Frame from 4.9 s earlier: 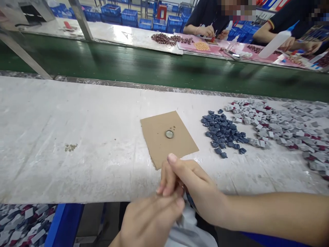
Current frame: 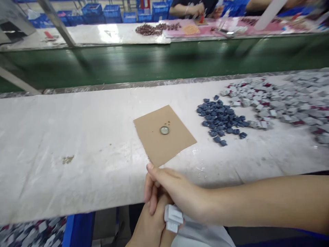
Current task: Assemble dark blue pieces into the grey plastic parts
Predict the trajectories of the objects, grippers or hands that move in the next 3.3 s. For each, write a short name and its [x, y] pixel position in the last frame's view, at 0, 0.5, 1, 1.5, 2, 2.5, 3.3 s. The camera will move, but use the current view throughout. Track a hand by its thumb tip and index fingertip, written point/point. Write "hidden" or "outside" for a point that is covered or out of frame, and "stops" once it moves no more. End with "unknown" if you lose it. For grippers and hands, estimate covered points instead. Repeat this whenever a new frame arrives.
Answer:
grey plastic part with maroon end: hidden [266, 119] [267, 134] [179, 155] [157, 162] [144, 163] [142, 159]
dark blue plastic piece: hidden hidden hidden hidden hidden [216, 123] [179, 149]
right hand: [145, 162]/[142, 203] [263, 122]/[261, 116] [259, 138]/[265, 126] [212, 130]/[211, 122] [207, 125]/[211, 129] [212, 126]/[208, 128] [188, 148]/[183, 149]

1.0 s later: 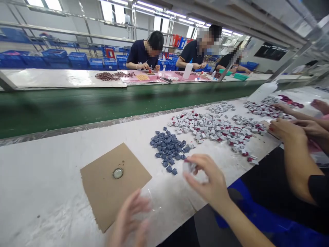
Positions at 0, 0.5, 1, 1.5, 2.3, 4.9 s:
grey plastic part with maroon end: [189, 167] [120, 213] [96, 232] [81, 238] [79, 231] hidden
dark blue plastic piece: hidden hidden hidden [163, 157] [134, 194] [116, 176]
left hand: [159, 196]/[153, 183] [108, 206]/[123, 209] [101, 224]/[107, 220] [72, 238]/[87, 224] [75, 235]/[77, 233] unknown
right hand: [187, 171]/[185, 160] [164, 163]/[163, 154] [160, 158]/[163, 162] [160, 161]/[159, 162] [142, 191]/[138, 192] [122, 175]/[112, 178]

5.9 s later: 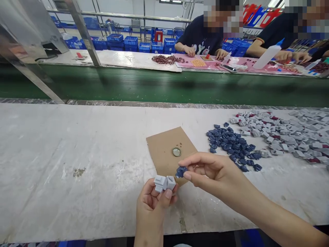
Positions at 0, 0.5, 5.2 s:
grey plastic part with maroon end: [164, 183] [167, 193] hidden
left hand: [175, 185]/[166, 179] [180, 194]/[168, 187] unknown
right hand: [185, 171]/[179, 167] [189, 177]/[182, 172] [271, 166]/[263, 164]

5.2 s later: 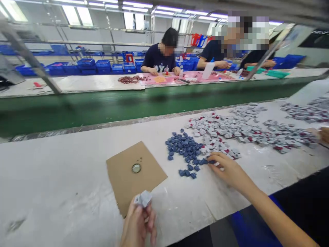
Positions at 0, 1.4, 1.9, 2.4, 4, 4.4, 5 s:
grey plastic part with maroon end: hidden [100, 216] [104, 219] [102, 229] hidden hidden hidden
dark blue plastic piece: [211, 161] [131, 172] [113, 199] [103, 215] hidden hidden hidden
grey plastic part with maroon end: hidden hidden hidden hidden [227, 158] [219, 180] [149, 197]
right hand: [211, 164]/[208, 163] [136, 172]/[130, 175] [116, 200]/[109, 195] [113, 213]/[95, 213] [226, 163]/[228, 155] [219, 186]/[214, 177] [198, 171]/[195, 163]

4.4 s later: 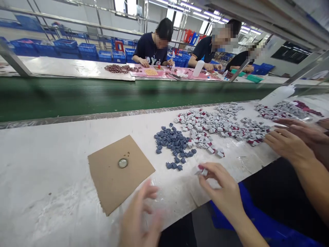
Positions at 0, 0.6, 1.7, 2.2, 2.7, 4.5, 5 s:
grey plastic part with maroon end: [203, 171] [134, 191] [63, 224] [64, 224] [76, 217] hidden hidden
dark blue plastic piece: hidden [185, 160] [121, 164] [118, 165] [113, 168] hidden hidden
left hand: [169, 207]/[161, 183] [138, 193]/[142, 188] [64, 225]/[73, 215] [64, 226]/[75, 215] [79, 220]/[85, 213] unknown
right hand: [202, 176]/[198, 168] [183, 163]/[182, 156] [123, 165]/[118, 164] [120, 166]/[118, 167] [113, 170]/[114, 166] [203, 157]/[205, 149] [215, 152]/[220, 146]

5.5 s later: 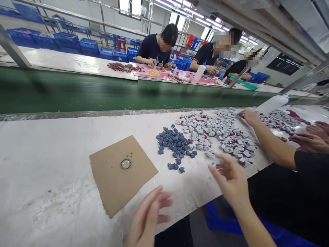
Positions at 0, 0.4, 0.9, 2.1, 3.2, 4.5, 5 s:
grey plastic part with maroon end: [217, 161] [155, 197] [113, 202] [81, 218] [82, 234] [92, 215] hidden
dark blue plastic piece: hidden hidden [184, 166] [126, 160] [93, 214] [99, 219] hidden
right hand: [211, 166]/[214, 156] [180, 187]/[177, 167] [181, 169]/[178, 165] [125, 163]/[122, 159] [104, 214]/[82, 212] [102, 226]/[99, 216] [195, 154]/[202, 142]

